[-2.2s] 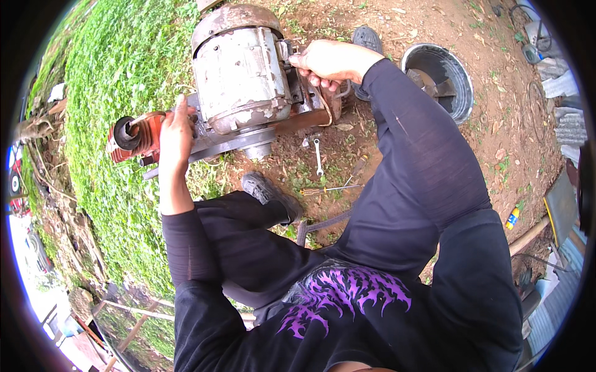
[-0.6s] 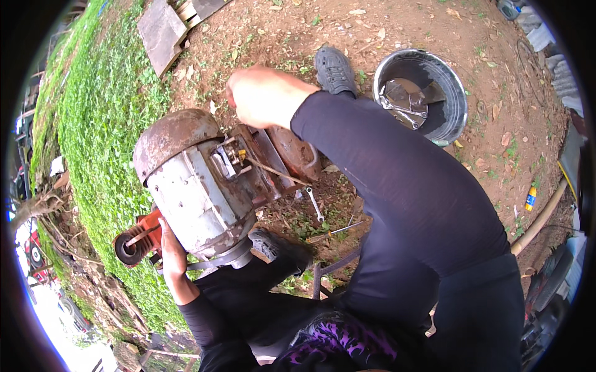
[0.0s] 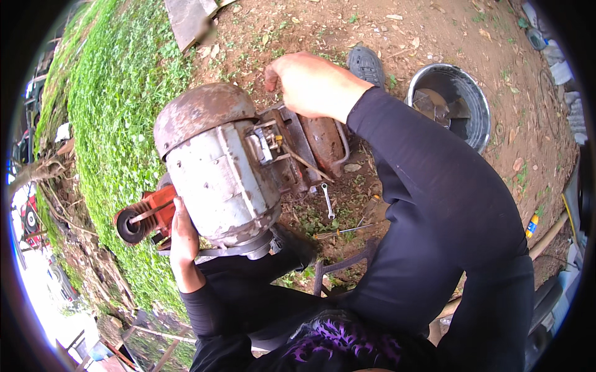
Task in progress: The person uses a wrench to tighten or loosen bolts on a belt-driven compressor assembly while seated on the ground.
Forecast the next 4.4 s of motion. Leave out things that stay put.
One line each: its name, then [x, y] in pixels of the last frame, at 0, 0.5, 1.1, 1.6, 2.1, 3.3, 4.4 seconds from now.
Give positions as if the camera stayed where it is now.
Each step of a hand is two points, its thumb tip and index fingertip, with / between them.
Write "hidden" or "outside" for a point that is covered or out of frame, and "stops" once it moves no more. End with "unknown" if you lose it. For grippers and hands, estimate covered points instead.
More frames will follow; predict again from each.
silver combination wrench: [328, 201] [328, 201] [328, 201] [328, 201] [328, 201] [328, 201] [341, 191]
left hand: [185, 209]/[184, 190] [190, 198]/[187, 176] [168, 265]/[179, 251] [140, 252]/[148, 242] [163, 215]/[167, 203] [132, 265]/[130, 253] [114, 281]/[116, 277]
right hand: [296, 89]/[279, 84] [290, 110]/[270, 108] [321, 187]/[315, 186] [364, 196]/[364, 203] [348, 181]/[351, 183] [359, 198]/[356, 197] [339, 196]/[347, 199]

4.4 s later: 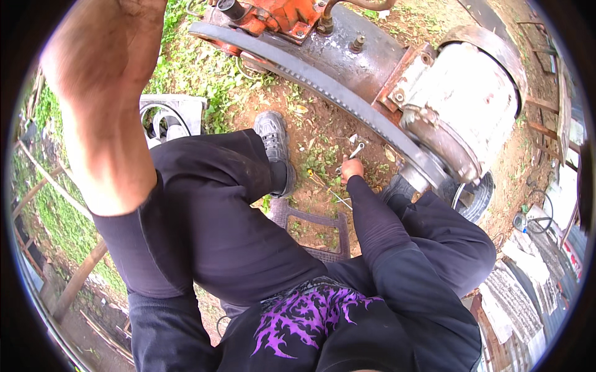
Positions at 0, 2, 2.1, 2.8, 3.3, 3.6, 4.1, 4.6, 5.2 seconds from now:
silver combination wrench: [352, 156] [381, 123] [382, 124] [381, 112] [384, 118] [397, 124] [403, 129] [371, 110] [369, 100]
right hand: [343, 157]/[344, 165] [367, 141]/[369, 133] [367, 139]/[368, 131] [360, 120]/[357, 118] [369, 127]/[365, 125] [391, 138]/[387, 133] [397, 140]/[401, 139] [360, 112]/[353, 113] [345, 99]/[332, 99]

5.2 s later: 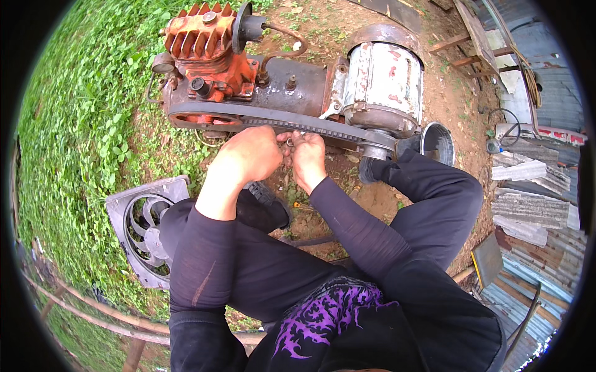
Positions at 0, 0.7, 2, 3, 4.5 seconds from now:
silver combination wrench: [313, 124] [346, 130] [334, 134] [345, 129] [340, 132]
left hand: [268, 149]/[264, 148] [268, 149]/[264, 151] [317, 136]/[326, 128] [316, 118]/[330, 121] [305, 114]/[329, 120]
right hand: [296, 132]/[287, 136] [347, 144]/[344, 140] [333, 146]/[326, 143] [349, 141]/[342, 142] [340, 147]/[332, 147]

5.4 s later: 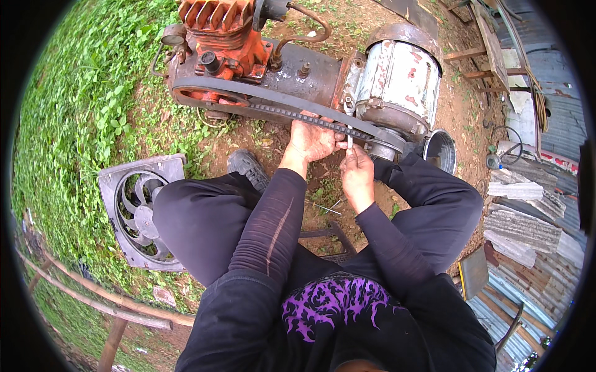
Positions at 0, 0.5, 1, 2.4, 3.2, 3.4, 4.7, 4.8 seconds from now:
silver combination wrench: [350, 133] [335, 129] [288, 119] [349, 128] [336, 131] [345, 130] [337, 133] [337, 132]
left hand: [315, 105]/[336, 114] [308, 106]/[328, 112] [283, 130]/[294, 115] [312, 104]/[338, 112] [312, 108]/[334, 112] [313, 106]/[333, 106] [312, 108]/[333, 111] [312, 108]/[333, 112]
right hand: [349, 150]/[340, 148] [330, 136]/[321, 139] [282, 130]/[273, 133] [348, 145]/[341, 141] [324, 150]/[320, 148] [338, 150]/[334, 144] [334, 146]/[328, 149] [335, 147]/[329, 149]

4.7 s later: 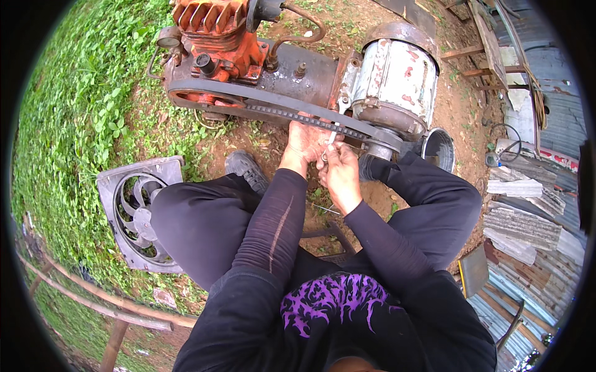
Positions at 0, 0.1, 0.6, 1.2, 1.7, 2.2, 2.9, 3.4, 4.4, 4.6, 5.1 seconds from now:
silver combination wrench: [334, 133] [335, 132] [333, 129] [332, 129] [320, 117] [344, 136] [351, 130] [335, 129] [341, 144] [347, 134] [340, 131]
right hand: [331, 146]/[325, 149] [332, 147]/[327, 149] [326, 144]/[318, 140] [322, 141]/[317, 141] [298, 125]/[292, 130] [341, 157]/[337, 153] [351, 145]/[344, 137] [329, 139]/[323, 144] [342, 161]/[335, 152] [348, 154]/[342, 146] [335, 145]/[329, 145]

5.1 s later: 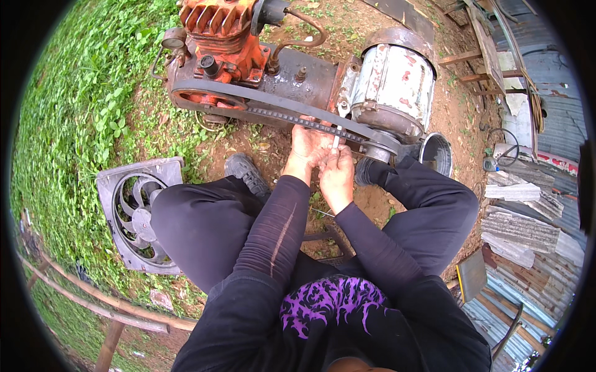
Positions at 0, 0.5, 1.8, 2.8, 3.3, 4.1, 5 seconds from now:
silver combination wrench: [338, 134] [331, 132] [348, 129] [318, 115] [337, 137] [341, 129] [341, 138]
left hand: [311, 115]/[320, 118] [312, 117]/[325, 121] [309, 113]/[331, 113] [308, 122]/[331, 125] [309, 115]/[329, 117] [307, 114]/[331, 115] [310, 116]/[326, 118]
right hand: [333, 147]/[327, 148] [327, 144]/[320, 144] [347, 145]/[343, 143] [285, 121]/[287, 130] [336, 153]/[329, 150] [342, 142]/[335, 143] [339, 150]/[333, 150]

